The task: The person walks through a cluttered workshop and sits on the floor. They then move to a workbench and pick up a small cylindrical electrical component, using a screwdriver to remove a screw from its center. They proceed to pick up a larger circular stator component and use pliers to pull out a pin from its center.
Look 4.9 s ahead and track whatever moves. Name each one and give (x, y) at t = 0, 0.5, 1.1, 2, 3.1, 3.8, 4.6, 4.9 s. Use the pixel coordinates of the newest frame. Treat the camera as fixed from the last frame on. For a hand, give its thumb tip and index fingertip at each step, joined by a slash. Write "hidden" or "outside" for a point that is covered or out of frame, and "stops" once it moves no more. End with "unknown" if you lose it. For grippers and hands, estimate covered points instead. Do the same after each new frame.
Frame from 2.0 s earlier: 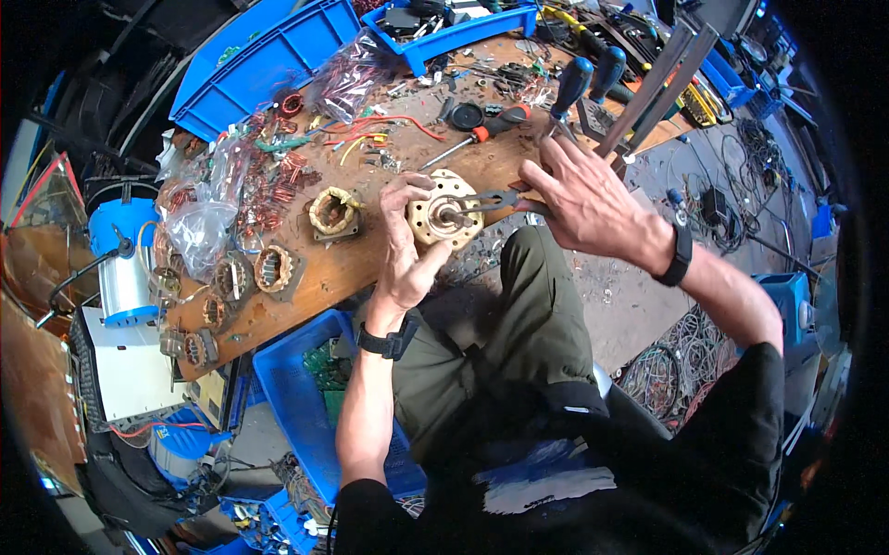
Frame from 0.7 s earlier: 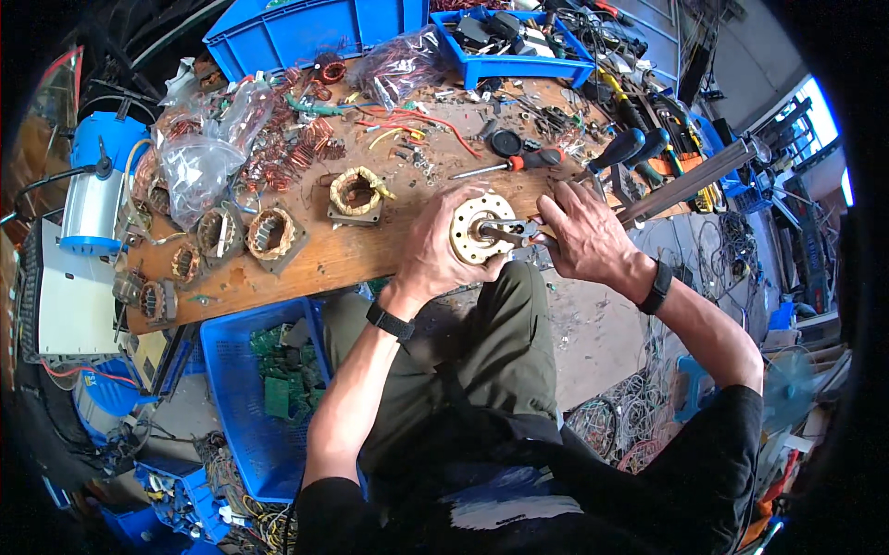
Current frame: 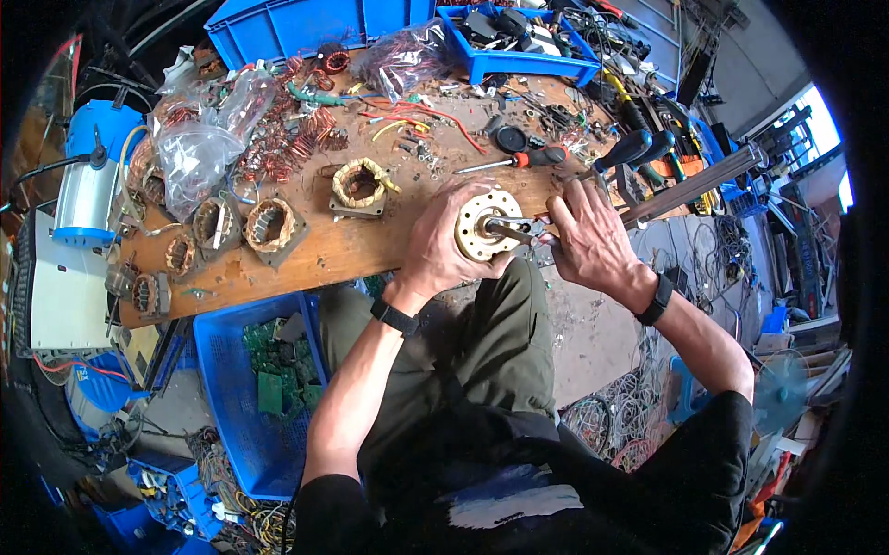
metal pliers: (535, 230) (536, 231) (538, 229) (538, 223) (537, 223) (528, 223) (519, 222) (518, 223)
left hand: (507, 250)/(486, 186) (508, 249)/(487, 184) (509, 246)/(486, 182) (509, 251)/(483, 184) (507, 248)/(483, 183) (479, 224)/(472, 180) (478, 231)/(479, 188) (472, 230)/(470, 186)
right hand: (553, 235)/(560, 212) (550, 234)/(556, 208) (551, 239)/(557, 217) (547, 219)/(561, 201) (549, 222)/(557, 207) (537, 224)/(553, 208) (541, 224)/(546, 205) (533, 224)/(545, 206)

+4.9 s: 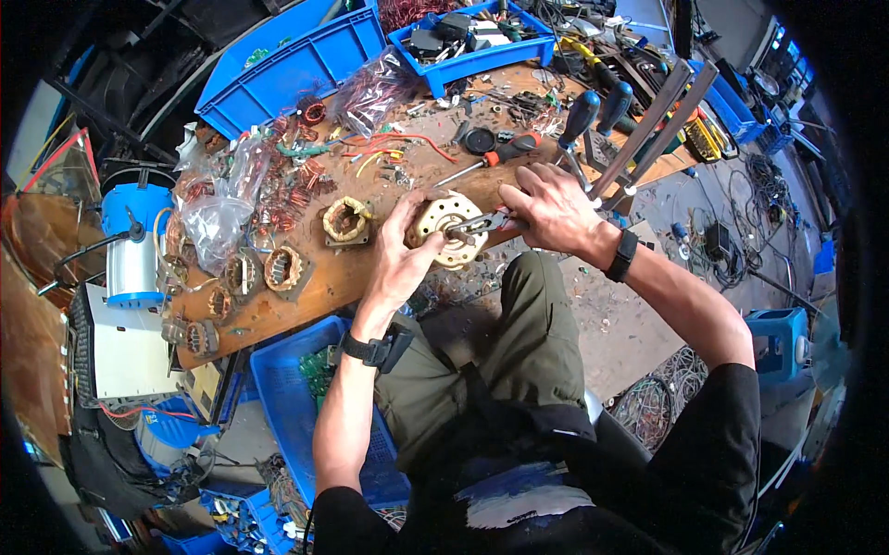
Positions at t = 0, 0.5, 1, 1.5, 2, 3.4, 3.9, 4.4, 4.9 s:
left hand: (446, 238)/(438, 197) (448, 240)/(428, 194) (445, 245)/(420, 203) (466, 278)/(453, 281) (438, 249)/(424, 221) (443, 251)/(423, 225) (447, 255)/(420, 229) (452, 240)/(425, 209) (450, 240)/(425, 214)

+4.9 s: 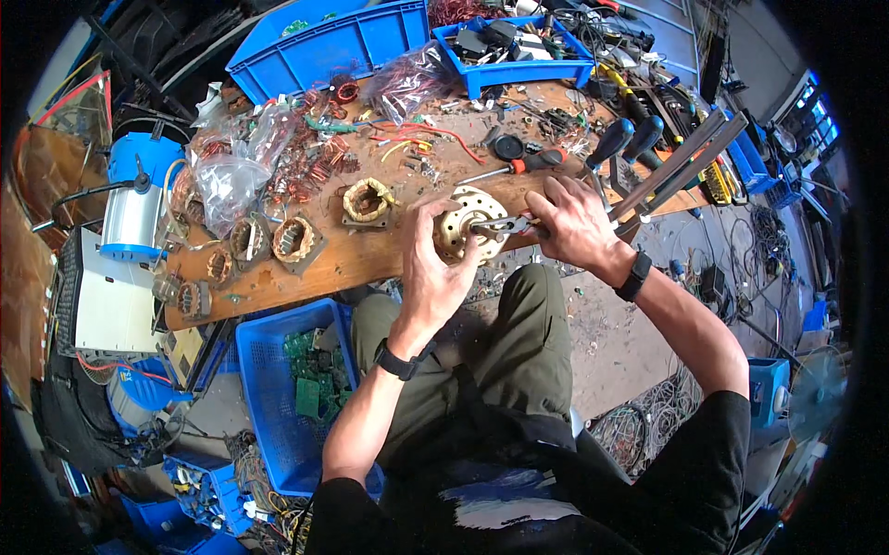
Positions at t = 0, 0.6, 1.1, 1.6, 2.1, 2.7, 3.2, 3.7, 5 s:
metal pliers: (520, 225) (516, 225) (515, 224) (509, 222) (503, 227) (501, 231) (506, 228) (510, 225) (519, 221)
left hand: (471, 237)/(451, 207) (413, 245)/(400, 223) (502, 321)/(499, 312) (395, 344)/(389, 335) (399, 308)/(393, 299) (481, 243)/(484, 225) (481, 243)/(486, 223) (482, 242)/(490, 213) unknown
right hand: (530, 227)/(542, 207) (527, 232)/(537, 208) (534, 226)/(541, 210) (523, 227)/(534, 205) (514, 232)/(527, 209) (515, 229)/(522, 211) (528, 235)/(533, 209) (531, 226)/(534, 209) (537, 222)/(540, 204)

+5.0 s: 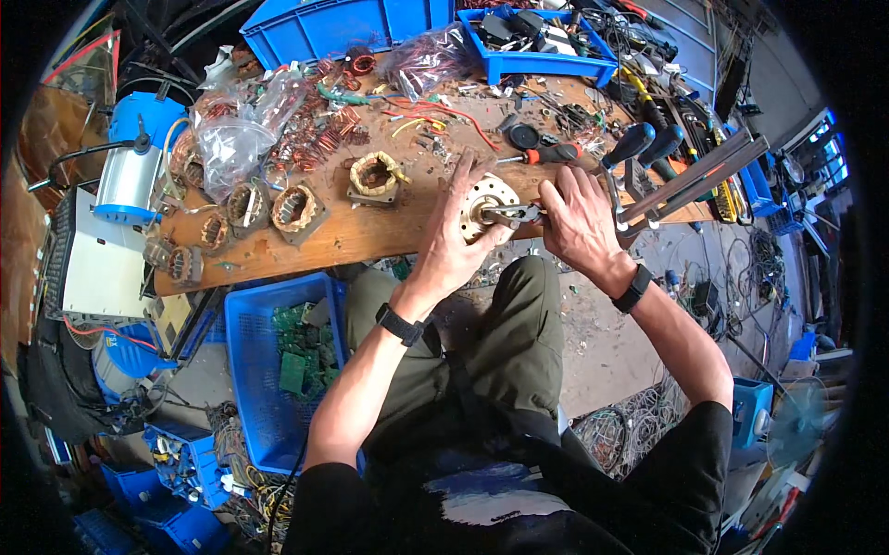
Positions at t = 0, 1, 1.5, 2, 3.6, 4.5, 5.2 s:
round cream motor with perforated end cap: hidden (488, 212) (485, 209) (487, 212) (483, 211) (470, 214) (470, 214)
metal pliers: (529, 212) (531, 208) (525, 206) (525, 202) (528, 207) (504, 210) (499, 213)
right hand: (547, 215)/(553, 197) (544, 204)/(549, 192) (549, 199)/(546, 183) (547, 191)/(542, 177) (542, 197)/(542, 186) (525, 198)/(527, 191) (524, 201)/(523, 189)

